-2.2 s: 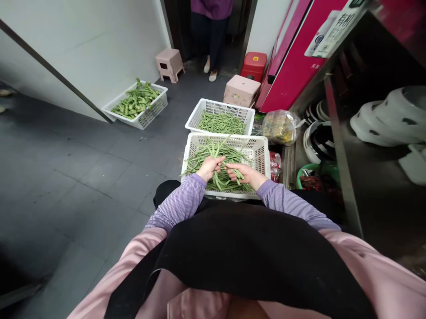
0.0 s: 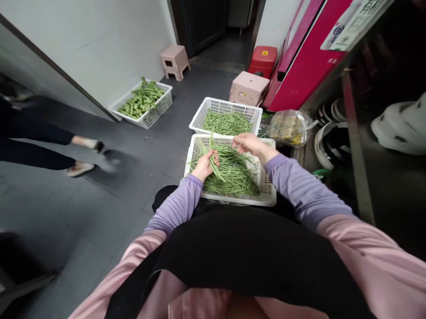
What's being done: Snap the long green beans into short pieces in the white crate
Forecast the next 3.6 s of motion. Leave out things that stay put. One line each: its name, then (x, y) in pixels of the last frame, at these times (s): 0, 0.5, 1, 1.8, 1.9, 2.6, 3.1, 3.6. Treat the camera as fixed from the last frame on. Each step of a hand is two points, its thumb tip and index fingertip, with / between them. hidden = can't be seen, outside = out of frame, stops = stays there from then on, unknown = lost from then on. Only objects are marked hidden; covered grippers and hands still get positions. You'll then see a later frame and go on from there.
bunch of long green beans: (213, 162) (212, 167) (217, 173) (213, 171) (216, 172) (220, 187) (222, 189) (235, 187)
left hand: (212, 150)/(216, 153) (214, 151)/(217, 158) (226, 168)/(226, 177) (217, 169)/(221, 172) (220, 167)/(223, 171) (233, 177)/(227, 184) (237, 179)/(226, 185) (249, 188)/(244, 188)
right hand: (235, 138)/(235, 141) (225, 172)/(232, 183) (230, 198)/(238, 197) (249, 176)/(252, 175) (242, 183)/(244, 180) (237, 204)/(239, 203) (239, 198)/(242, 202) (240, 193)/(241, 191)

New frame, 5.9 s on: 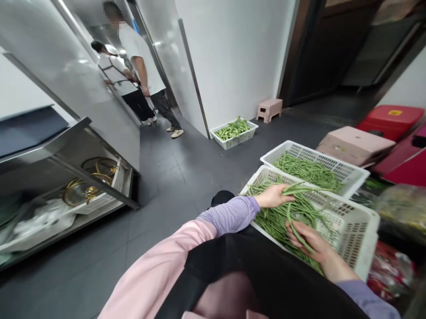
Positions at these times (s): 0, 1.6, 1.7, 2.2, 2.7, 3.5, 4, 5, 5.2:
bunch of long green beans: (292, 193) (300, 219) (294, 216) (289, 211) (286, 206) (270, 199) (283, 209) (283, 194) (282, 191)
left hand: (297, 201)/(296, 195) (293, 226)/(292, 224) (293, 219)/(289, 218) (301, 201)/(300, 207) (290, 192)/(294, 200) (278, 196)/(277, 201) (297, 207)/(291, 210) (297, 190)/(291, 192) (295, 188)/(288, 191)

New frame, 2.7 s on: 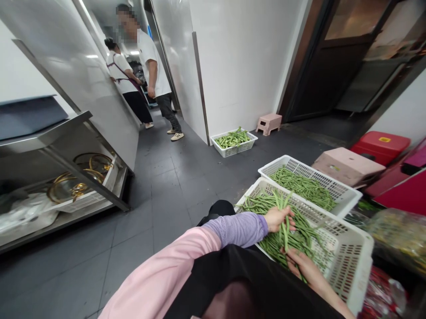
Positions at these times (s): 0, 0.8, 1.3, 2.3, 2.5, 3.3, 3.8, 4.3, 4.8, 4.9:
bunch of long green beans: (284, 222) (269, 213) (282, 224) (282, 209) (281, 206) (288, 217) (282, 219) (274, 208) (278, 206) (277, 205)
left hand: (288, 208)/(292, 215) (276, 211)/(276, 215) (296, 223)/(289, 226) (296, 206)/(289, 208) (294, 204)/(287, 206) (302, 223)/(294, 221) (288, 222)/(283, 221) (285, 203)/(281, 200) (284, 202)/(282, 196) (284, 202)/(282, 196)
right hand: (282, 251)/(289, 258) (294, 250)/(305, 251) (290, 237)/(293, 246) (293, 227)/(291, 233) (296, 228)/(294, 235) (312, 234)/(318, 241) (286, 231)/(291, 237) (316, 195)/(315, 199) (283, 223)/(283, 232) (284, 223)/(283, 231)

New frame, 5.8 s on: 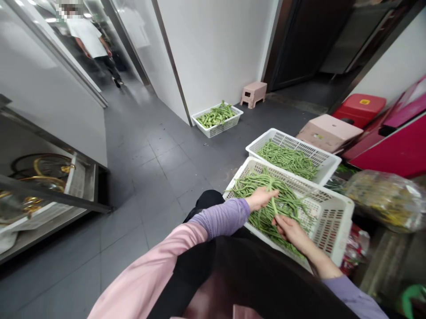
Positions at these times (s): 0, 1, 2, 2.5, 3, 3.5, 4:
bunch of long green beans: (272, 197) (276, 189) (265, 184) (266, 184) (268, 193) (275, 194) (276, 191)
left hand: (278, 188)/(275, 193) (287, 188)/(277, 187) (273, 167)/(268, 178) (272, 166)/(270, 178) (273, 172)/(272, 182) (284, 181)/(282, 189) (282, 185)/(281, 188)
right hand: (273, 212)/(275, 224) (294, 197)/(295, 209) (288, 205)/(291, 213) unknown

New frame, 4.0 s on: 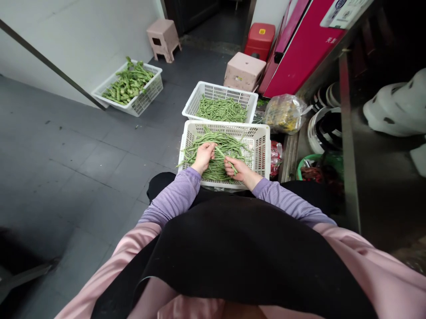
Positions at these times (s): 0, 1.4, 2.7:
left hand: (217, 143)/(218, 147) (223, 166)/(224, 162) (229, 152)/(228, 156)
right hand: (223, 155)/(227, 161) (234, 92)/(231, 100) (223, 165)/(224, 160)

